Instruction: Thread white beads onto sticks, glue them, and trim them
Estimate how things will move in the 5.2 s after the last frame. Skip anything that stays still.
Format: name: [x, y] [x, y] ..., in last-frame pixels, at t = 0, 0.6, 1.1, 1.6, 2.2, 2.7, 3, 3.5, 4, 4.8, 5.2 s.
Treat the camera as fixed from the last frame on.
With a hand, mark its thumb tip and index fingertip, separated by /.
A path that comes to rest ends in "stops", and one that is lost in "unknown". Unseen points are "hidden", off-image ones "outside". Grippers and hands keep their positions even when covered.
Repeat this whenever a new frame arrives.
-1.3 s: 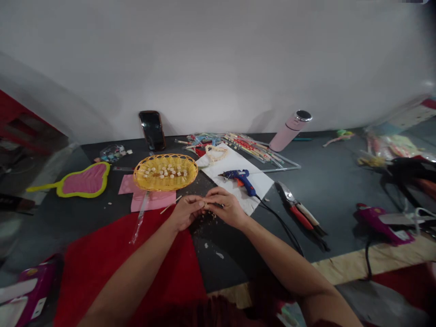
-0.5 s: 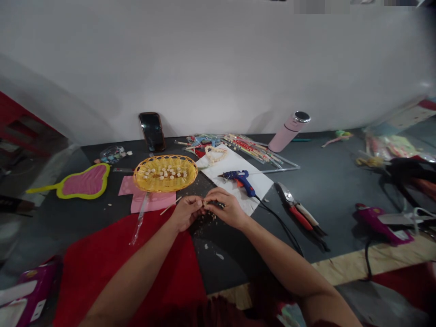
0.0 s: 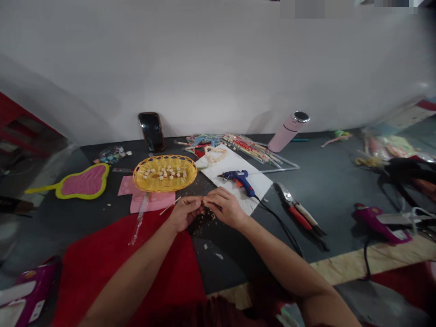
small white bead: [203, 203] [205, 196] [197, 181] [198, 182] [199, 183] [199, 184] [202, 178] [206, 175] [206, 176] [200, 184] [200, 184]
small metal craft blade: hidden [220, 198] [220, 185] [219, 187] [221, 188] [219, 189] [222, 186] [226, 183] [227, 184] [220, 189] [220, 189]
left hand: [201, 203]/[205, 202] [204, 196]/[204, 199] [196, 182]/[195, 185] [197, 184]/[197, 188] [197, 185]/[198, 189] [197, 186]/[199, 187] [195, 183]/[199, 179] [196, 184]/[194, 188] [194, 182]/[191, 193] [198, 185]/[200, 185] [199, 184]/[199, 188]
right hand: [207, 204]/[204, 201] [207, 198]/[203, 195] [200, 184]/[193, 178] [202, 186]/[195, 179] [204, 186]/[195, 180] [204, 186]/[196, 181] [206, 183]/[200, 177] [210, 179]/[206, 173] [210, 181]/[204, 174] [203, 188]/[196, 181] [205, 187]/[196, 182]

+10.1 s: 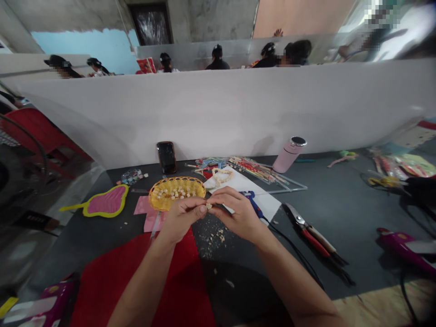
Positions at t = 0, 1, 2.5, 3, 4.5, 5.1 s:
left hand: [207, 208]/[209, 213] [208, 209]/[206, 214] [207, 204]/[210, 202] [207, 205]/[209, 207] stops

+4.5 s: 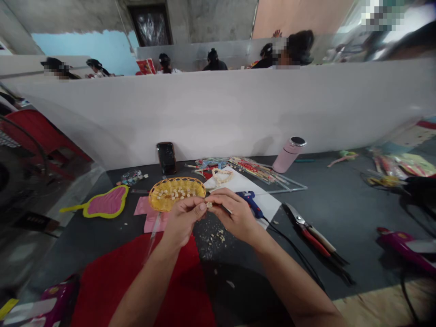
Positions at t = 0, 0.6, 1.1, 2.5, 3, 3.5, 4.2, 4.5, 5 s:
left hand: [207, 204]/[206, 211] [206, 205]/[206, 210] [206, 206]/[205, 211] [207, 209]/[206, 210] [206, 202]/[208, 208] [203, 202]/[205, 200] [206, 208]/[202, 201] [208, 209]/[203, 202] [207, 206]/[209, 204]

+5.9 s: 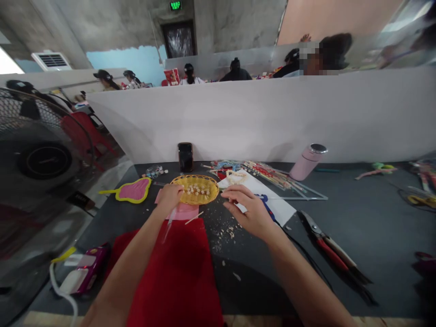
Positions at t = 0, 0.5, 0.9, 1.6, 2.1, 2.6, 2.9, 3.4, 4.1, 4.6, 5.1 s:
small metal craft blade: [240, 207] [261, 232] [255, 249] hidden hidden hidden hidden hidden hidden hidden hidden
right hand: [229, 204]/[221, 197] [248, 226]/[242, 220] [248, 248]/[241, 244] [248, 243]/[238, 232] [247, 237]/[239, 226] [252, 227]/[242, 218] [247, 225]/[236, 216] [239, 236]/[229, 232] [245, 241]/[239, 233] [238, 234]/[234, 233] [234, 227]/[233, 229]

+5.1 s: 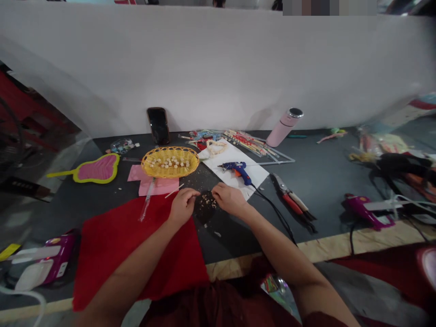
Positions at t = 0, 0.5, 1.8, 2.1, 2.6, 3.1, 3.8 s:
thin wooden stick: [174, 191] [174, 191] [179, 188] [182, 189] [186, 192] [186, 189] [187, 185]
left hand: [193, 197]/[200, 195] [195, 197]/[200, 196] [175, 190]/[177, 190] [180, 192]/[181, 189] [186, 196]/[188, 192] unknown
right hand: [215, 194]/[214, 196] [218, 191]/[213, 191] [226, 211]/[224, 209] [217, 233]/[218, 231] [236, 194]/[228, 187] [227, 192]/[217, 185] [223, 184]/[219, 182]

